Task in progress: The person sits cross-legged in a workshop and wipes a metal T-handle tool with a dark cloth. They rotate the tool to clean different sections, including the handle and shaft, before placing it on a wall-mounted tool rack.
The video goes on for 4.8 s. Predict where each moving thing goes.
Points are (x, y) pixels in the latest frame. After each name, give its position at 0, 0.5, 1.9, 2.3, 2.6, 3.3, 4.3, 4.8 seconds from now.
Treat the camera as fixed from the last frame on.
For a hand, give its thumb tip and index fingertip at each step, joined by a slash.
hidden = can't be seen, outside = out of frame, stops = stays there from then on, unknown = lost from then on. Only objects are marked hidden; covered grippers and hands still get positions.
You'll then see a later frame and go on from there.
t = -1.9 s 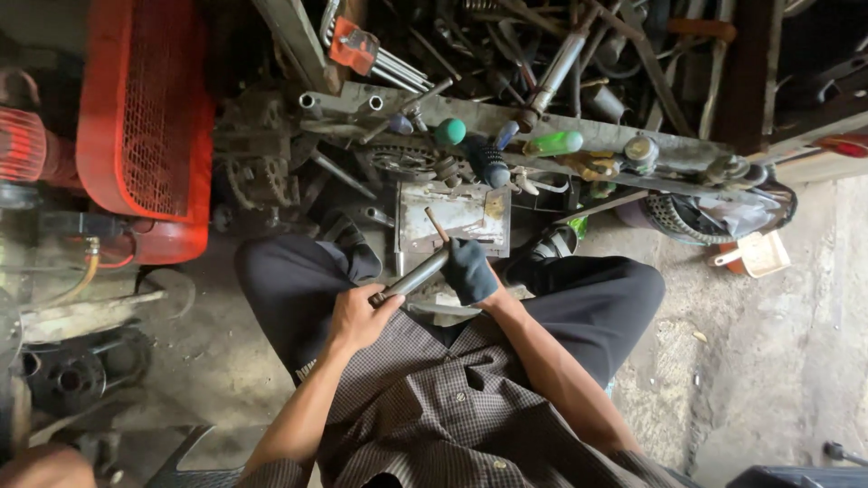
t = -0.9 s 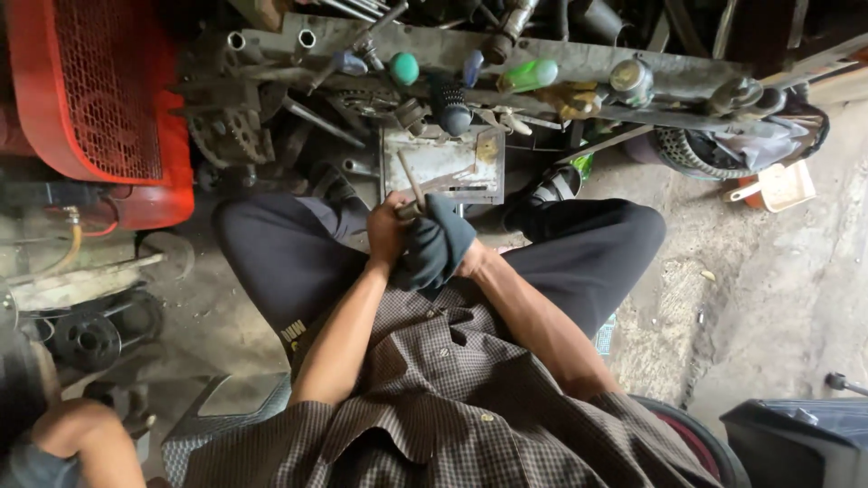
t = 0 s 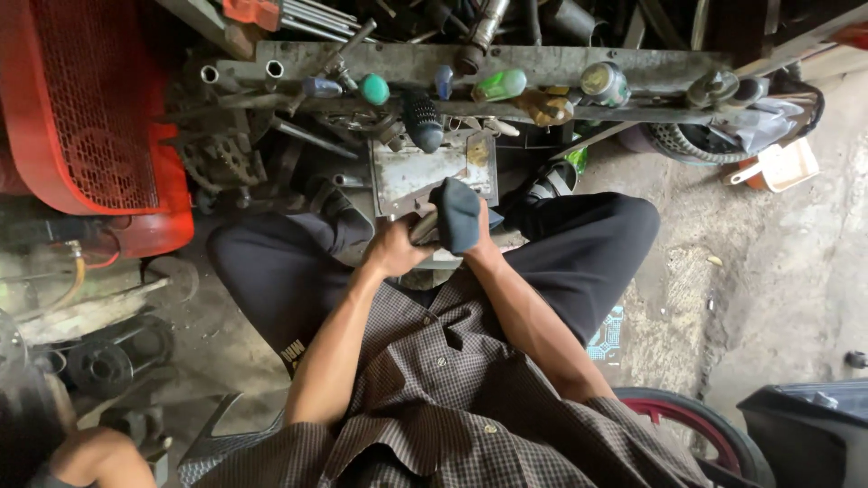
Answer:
metal T-handle socket wrench: (425, 226) (373, 205) (425, 235) (426, 200) (418, 203) (423, 202) (419, 211) (424, 199)
dark cloth: (457, 216) (469, 194) (436, 203) (424, 180) (421, 195) (427, 231) (440, 196) (429, 253)
left hand: (434, 250)/(433, 222) (395, 227)/(385, 227) (424, 237)/(416, 235) (429, 237)/(431, 222) (407, 232)/(386, 213) (433, 206)/(439, 206) (431, 215)/(392, 247) (436, 188)/(442, 195)
right hand: (435, 211)/(435, 199) (457, 178)/(458, 181) (423, 197)/(430, 192) (421, 223)/(414, 208) (427, 208)/(422, 190) (428, 216)/(423, 206) (427, 209)/(436, 205) (412, 229)/(428, 221)

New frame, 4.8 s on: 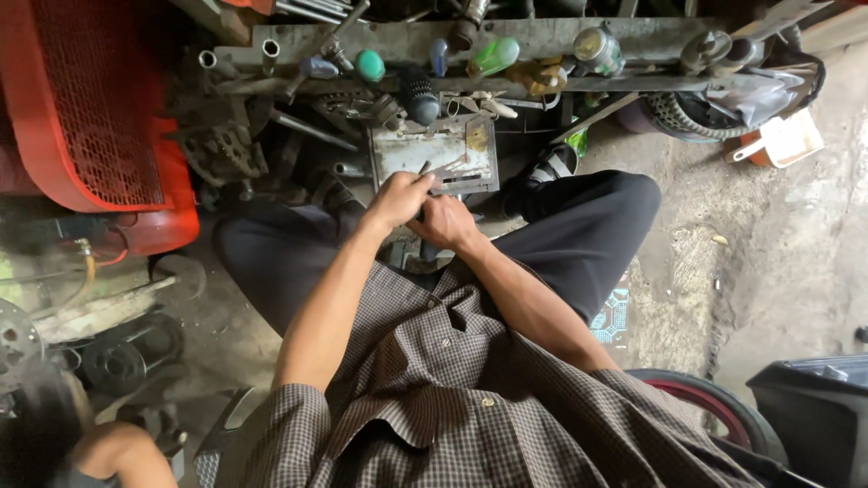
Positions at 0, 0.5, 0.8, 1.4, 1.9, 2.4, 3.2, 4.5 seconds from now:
metal T-handle socket wrench: (420, 190) (411, 192) (395, 203) (400, 203) (418, 197) (412, 201) (410, 208) (408, 189)
dark cloth: (427, 244) (420, 203) (414, 199) (432, 189) (452, 169) (448, 188) (428, 216) (482, 176)
left hand: (431, 177)/(439, 185) (417, 190)/(410, 182) (385, 183)/(375, 179) (381, 182)/(359, 188) (407, 201)/(412, 175) (410, 199)/(410, 196) (406, 202)/(410, 192) (403, 196)/(399, 190)
right hand: (410, 221)/(425, 212) (407, 222)/(413, 206) (408, 222)/(417, 203) (421, 188)/(438, 207) (445, 174)/(445, 188) (484, 150)/(465, 158) (428, 220)/(437, 201) (492, 220)/(486, 211)

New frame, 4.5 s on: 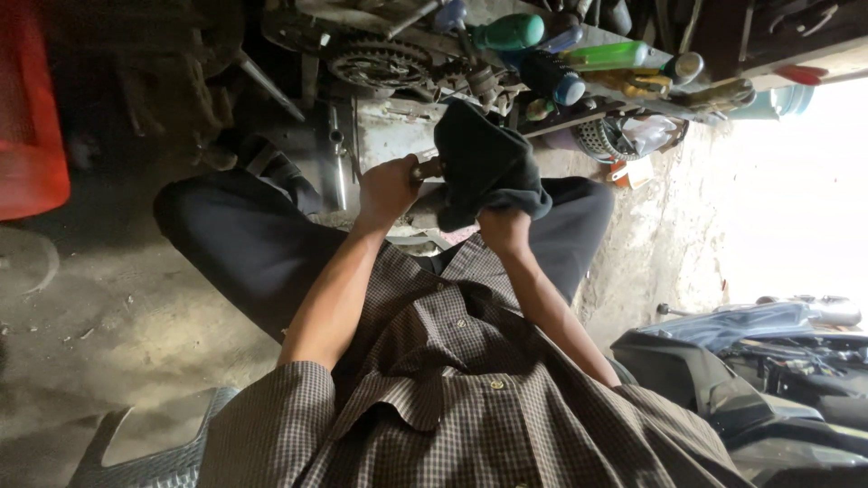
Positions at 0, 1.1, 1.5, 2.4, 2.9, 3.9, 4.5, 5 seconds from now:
metal T-handle socket wrench: (425, 169) (412, 187) hidden hidden (414, 187) (423, 182) (431, 179) (411, 162)
dark cloth: (486, 165) (443, 199) (436, 187) (447, 199) (446, 183) (522, 153) (477, 174) (473, 181)
left hand: (419, 176)/(413, 170) (423, 187)/(415, 191) (427, 214)/(420, 194) (445, 232)/(448, 223) (443, 204)/(427, 196) (433, 194)/(432, 189) (435, 198)/(435, 185) (438, 180)/(418, 191)
right hand: (490, 208)/(487, 198) (451, 169)/(447, 185) (448, 192)/(463, 197) (458, 216)/(467, 195) (461, 179)/(467, 181) (571, 140)/(554, 121) (491, 181)/(483, 167) (492, 199)/(483, 173)

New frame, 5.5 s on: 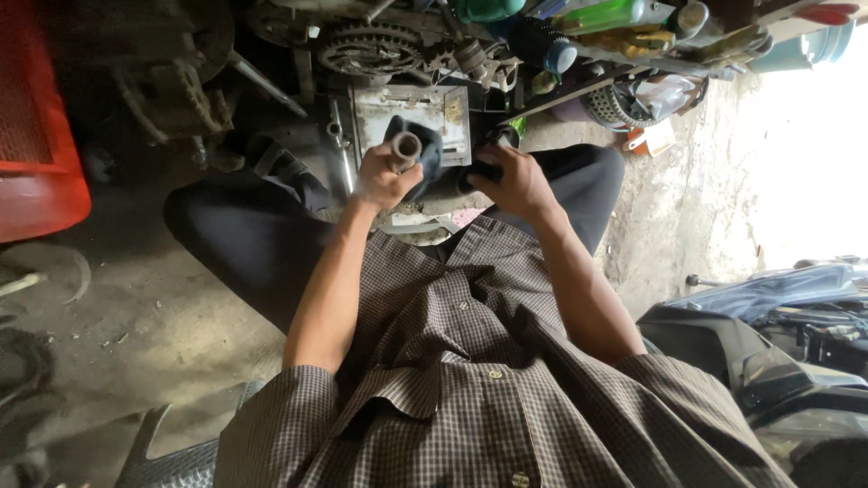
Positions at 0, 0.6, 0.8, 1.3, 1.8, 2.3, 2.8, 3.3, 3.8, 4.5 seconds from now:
metal T-handle socket wrench: (403, 153) (419, 167) (419, 164) (418, 157) (428, 170) (445, 204) (448, 195) (423, 168) (421, 170) (437, 193)
dark cloth: (448, 160) (431, 192) (430, 199) (460, 162) (431, 157) (419, 167) (460, 146) (470, 161) (440, 160) (454, 172)
left hand: (419, 168)/(416, 167) (425, 186)/(412, 186) (427, 182)/(426, 165) (427, 169)/(422, 156) (435, 184)/(432, 179) (437, 219)/(428, 208) (430, 198)/(426, 201) (392, 175)/(401, 154) (408, 172)/(408, 171) (456, 206)/(456, 192)
right hand: (473, 182)/(472, 161) (441, 204)/(431, 187) (452, 190)/(447, 181) (483, 148)/(472, 147) (470, 173)/(449, 172) (425, 193)/(425, 169) (479, 137)/(447, 135) (496, 154)/(469, 135) (450, 157)/(452, 159) (451, 183)/(458, 174)

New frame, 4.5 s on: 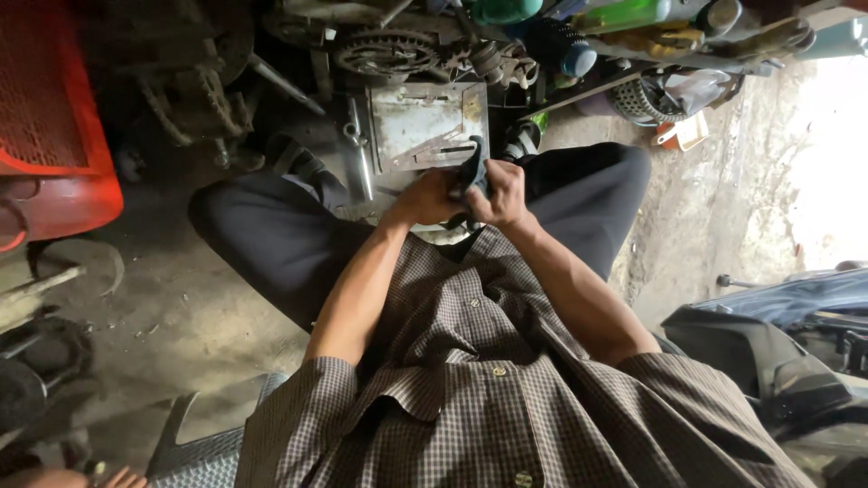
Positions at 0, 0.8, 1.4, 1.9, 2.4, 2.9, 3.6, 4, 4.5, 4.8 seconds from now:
metal T-handle socket wrench: (454, 194) (459, 149) (447, 155) (450, 155) (426, 134) (424, 149) (438, 183) (448, 180) (454, 170) (428, 183)
dark cloth: (471, 174) (498, 149) (475, 147) (469, 154) (458, 154) (435, 132) (440, 149) (452, 189) (466, 170) (445, 177)
left hand: (473, 206)/(474, 193) (450, 154)/(444, 154) (449, 157)/(440, 145) (450, 162)/(443, 146) (417, 140)/(421, 135) (438, 165)/(429, 146) (460, 192)/(451, 163) (471, 194)/(467, 163) (476, 163)/(461, 144) (419, 168)/(391, 169)
right hand: (467, 185)/(475, 175) (544, 118)/(504, 116) (471, 160)/(480, 131) (507, 125)/(480, 124) (497, 138)/(467, 125) (446, 162)/(440, 134) (459, 179)/(446, 157) (449, 209)/(435, 173) (445, 198)/(442, 171) (450, 205)/(443, 173)

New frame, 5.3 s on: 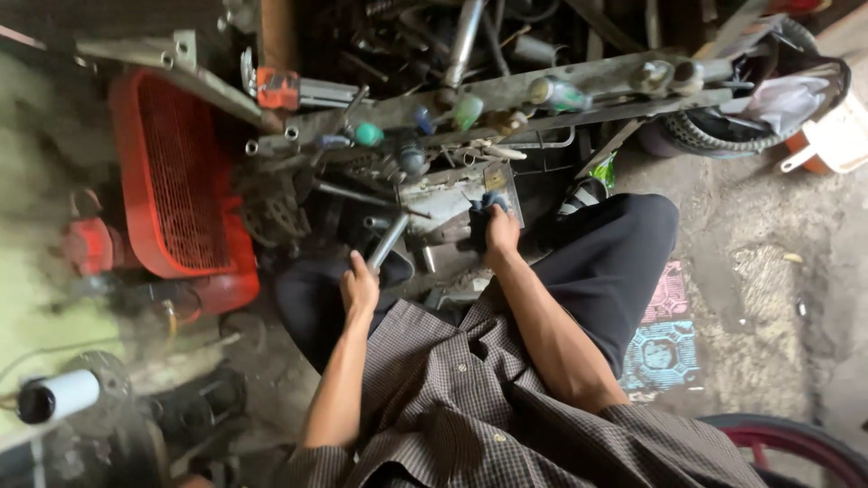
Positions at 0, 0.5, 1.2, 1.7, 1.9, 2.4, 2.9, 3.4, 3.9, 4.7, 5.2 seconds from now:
metal T-handle socket wrench: (388, 241) (436, 236) (436, 243) (433, 234) (432, 238) (429, 233) (422, 248) (415, 252) (415, 249) (420, 255) (414, 259)
dark cloth: (486, 217) (443, 244) (439, 239) (429, 240) (438, 237) (434, 232) (433, 238) (429, 241) (424, 241) (421, 209) (423, 214)
left hand: (361, 253)/(374, 276) (423, 251)/(410, 252) (424, 264)/(438, 277) (431, 267)/(428, 280) (410, 261)/(428, 277) (421, 262)/(430, 271) (410, 271)/(402, 266) (415, 278)/(406, 266) (408, 266)/(407, 285) (407, 268)/(416, 287) (400, 268)/(412, 292)
right hand: (489, 206)/(484, 207) (452, 235)/(430, 234) (480, 207)/(433, 209) (439, 216)/(425, 228) (461, 203)/(432, 213) (441, 207)/(417, 223) (441, 216)/(431, 224) (424, 226)/(419, 225) (438, 215)/(412, 229) (438, 222)/(420, 215) (443, 214)/(424, 221)

